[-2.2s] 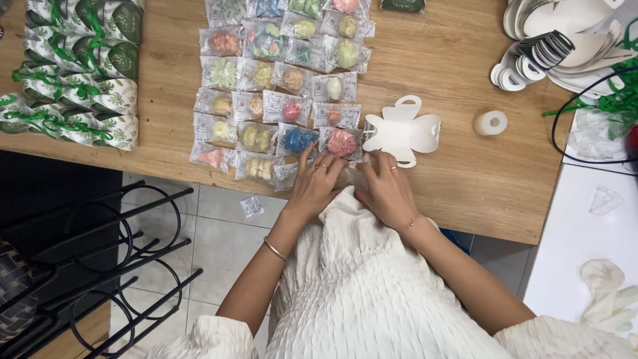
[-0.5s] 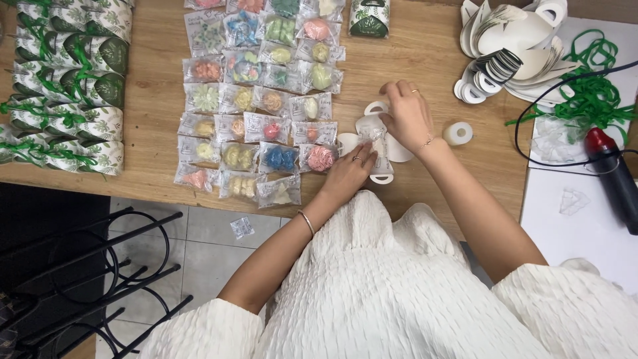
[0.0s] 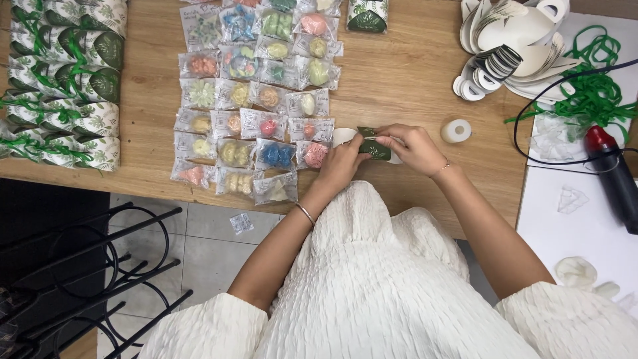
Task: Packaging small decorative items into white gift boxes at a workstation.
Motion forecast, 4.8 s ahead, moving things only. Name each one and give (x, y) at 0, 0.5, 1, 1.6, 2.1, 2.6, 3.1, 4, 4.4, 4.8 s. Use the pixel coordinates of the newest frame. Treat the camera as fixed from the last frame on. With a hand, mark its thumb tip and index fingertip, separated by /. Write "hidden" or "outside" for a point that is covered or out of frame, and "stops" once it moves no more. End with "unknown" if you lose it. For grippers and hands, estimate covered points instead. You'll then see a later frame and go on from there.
green and white gift box: (374, 145) (369, 144) (370, 144) (383, 150) (376, 147) (377, 140) (407, 14) (420, 8) stops
green and white gift box: hidden hidden hidden hidden hidden hidden hidden hidden (513, 45) (562, 17)
left hand: (369, 153)/(361, 141) (341, 147)/(336, 134) (375, 153)/(371, 138) (365, 148)/(364, 143) (365, 150)/(368, 141) (367, 141)/(366, 126) (321, 197)/(316, 186) (310, 176)/(307, 165) (331, 176)/(334, 167) (313, 178)/(317, 166)
right hand: (378, 142)/(376, 135) (380, 145)/(379, 140) (384, 148)/(378, 137) (387, 154)/(408, 126) (378, 161)/(383, 141) (376, 146)/(373, 139) (409, 11)/(407, 4) (522, 72)/(540, 52) (526, 49)/(525, 42) (601, 10)/(614, 12)

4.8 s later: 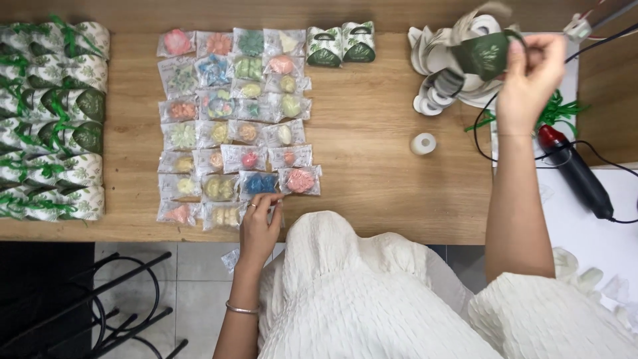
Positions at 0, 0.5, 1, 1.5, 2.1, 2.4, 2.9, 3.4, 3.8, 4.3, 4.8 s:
green and white gift box: (482, 48) (358, 169) (355, 173) (350, 176) (351, 171) (354, 174) (350, 181) (348, 177) (353, 180) (353, 182) (361, 182)
clear packet with cream ornament: (256, 218) (266, 211) (288, 205) (376, 173) (350, 174) (352, 175) hidden hidden hidden hidden hidden
left hand: (278, 208)/(281, 196) (264, 223)/(252, 201) (293, 217)/(281, 205) (350, 205)/(335, 170) (336, 197)/(350, 182) (340, 196)/(349, 185) (350, 190)/(345, 174) (336, 182)/(325, 161) (343, 181)/(343, 166) (354, 182)/(351, 176) (348, 181)/(345, 170)
right hand: (512, 41)/(523, 42) (352, 188)/(355, 183) (349, 194)/(350, 186) (376, 169)/(379, 162) (355, 171)/(368, 159) (359, 156)/(368, 140) (366, 181)/(352, 167) (358, 180)/(355, 171) (358, 181)/(356, 173) (356, 188)/(358, 164) (362, 193)/(369, 166)

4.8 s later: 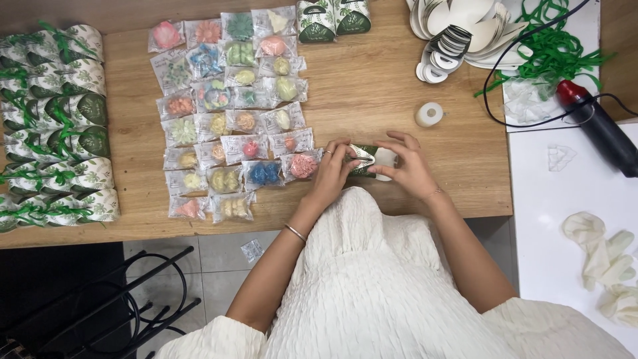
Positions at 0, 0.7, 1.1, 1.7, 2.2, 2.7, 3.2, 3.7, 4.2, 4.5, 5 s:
green and white gift box: (369, 162) (365, 162) (363, 161) (365, 159) (358, 162) (382, 94) (393, 3) (384, 7) stops
green and white gift box: hidden hidden hidden hidden hidden hidden hidden (453, 40) (490, 10) (381, 122) (368, 155)
left hand: (356, 161)/(351, 151) (356, 165)/(358, 161) (356, 162)/(354, 158) (359, 165)/(359, 157) (353, 164)/(347, 151) (337, 168)/(336, 163) (311, 205)/(308, 191) (324, 192)/(325, 180) (316, 193)/(318, 182) (299, 184)/(291, 175) (310, 172)/(304, 150)
right hand: (370, 172)/(376, 144) (372, 172)/(380, 145) (378, 169)/(377, 149) (376, 170)/(376, 151) (359, 167)/(358, 161) (395, 94)/(393, 88) outside (455, 51)/(457, 33) (498, 15)/(509, 17) (393, 157)/(387, 152) (361, 195)/(370, 179)

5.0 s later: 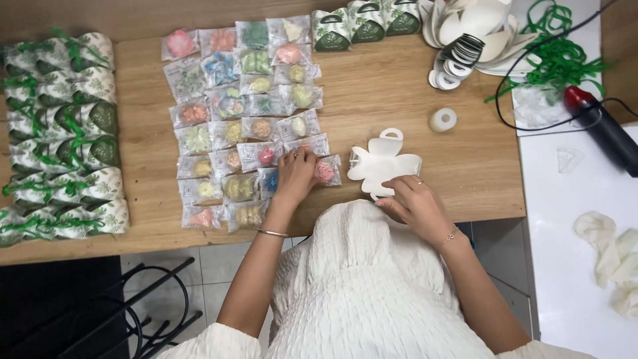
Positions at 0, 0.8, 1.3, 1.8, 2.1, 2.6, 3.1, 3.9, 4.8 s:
green and white gift box: (384, 166) (385, 155) (376, 170) (374, 171) (373, 172) (368, 171) (366, 173) (371, 173) (375, 173)
clear packet with pink flower: (324, 172) (363, 174) (378, 165) (374, 171) (375, 168) hidden hidden hidden hidden
left hand: (320, 181)/(315, 159) (362, 176)/(343, 159) (358, 203)/(364, 190) (359, 197)/(361, 193) (367, 191)/(368, 178) (368, 180)/(359, 171) (350, 173)/(346, 154) (358, 172)/(359, 169) (359, 176)/(368, 170)
right hand: (377, 205)/(386, 189) (380, 180)/(376, 167) (379, 166)/(384, 150) (380, 153)/(405, 130) (384, 153)/(387, 147) (380, 176)/(378, 168) (378, 175)/(373, 167) (378, 177)/(379, 168) (368, 191)/(383, 160)

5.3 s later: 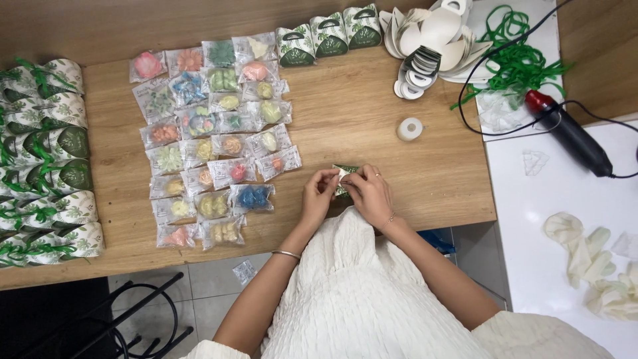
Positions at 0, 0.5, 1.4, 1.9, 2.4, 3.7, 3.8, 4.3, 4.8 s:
green and white gift box: (345, 179) (324, 126) (306, 81) stops
green and white gift box: hidden hidden hidden (435, 49) (370, 134) (343, 157) (347, 156) (341, 157) (340, 165)
clear packet with small orange ornament: (278, 164) (278, 164) (278, 164) (278, 164) (278, 164) (346, 154) (343, 157) (340, 158) hidden
left hand: (338, 178)/(338, 172) (303, 200)/(302, 197) (274, 232)/(269, 222) (302, 211)/(301, 204) (278, 186)/(268, 173) (337, 206)/(330, 165) (329, 199)/(335, 170) (335, 183)/(343, 166) (346, 176)/(333, 172)
right hand: (346, 186)/(346, 181) (334, 124)/(332, 121) (430, 49)/(450, 26) (440, 64)/(448, 58) (371, 173)/(367, 166) (352, 145)/(358, 145) (344, 156)/(353, 150) (345, 133)/(363, 106) (355, 163)/(344, 154)

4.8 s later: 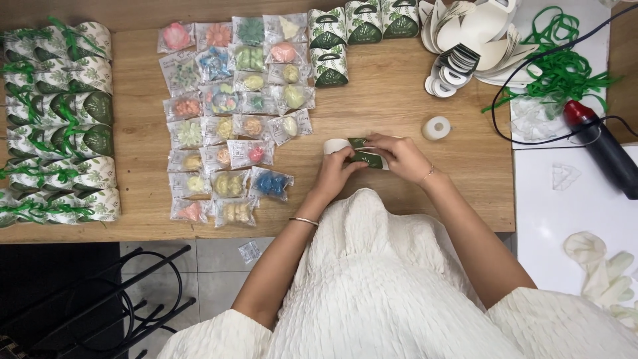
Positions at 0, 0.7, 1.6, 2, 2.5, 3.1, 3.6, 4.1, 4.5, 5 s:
green and white gift box: (361, 153) (363, 149) (365, 152) (372, 154) (366, 151) (379, 117) (372, 48) stops
green and white gift box: hidden hidden hidden hidden hidden hidden hidden (470, 50) (492, 18) (359, 127)
left hand: (366, 165)/(353, 159) (341, 153)/(335, 136) (357, 151)/(357, 144) (353, 153)/(355, 146) (353, 154)/(357, 147) (335, 156)/(339, 151) (297, 204)/(300, 198) (324, 187)/(323, 178) (323, 183)/(323, 172) (303, 124)/(293, 100)
right hand: (377, 152)/(366, 142) (373, 151)/(371, 143) (374, 154)/(376, 148) (393, 164)/(411, 135) (369, 162)/(374, 147) (382, 116)/(380, 113) (373, 43)/(369, 36) (474, 55)/(473, 48) (522, 10)/(522, 2) (368, 168)/(359, 156)

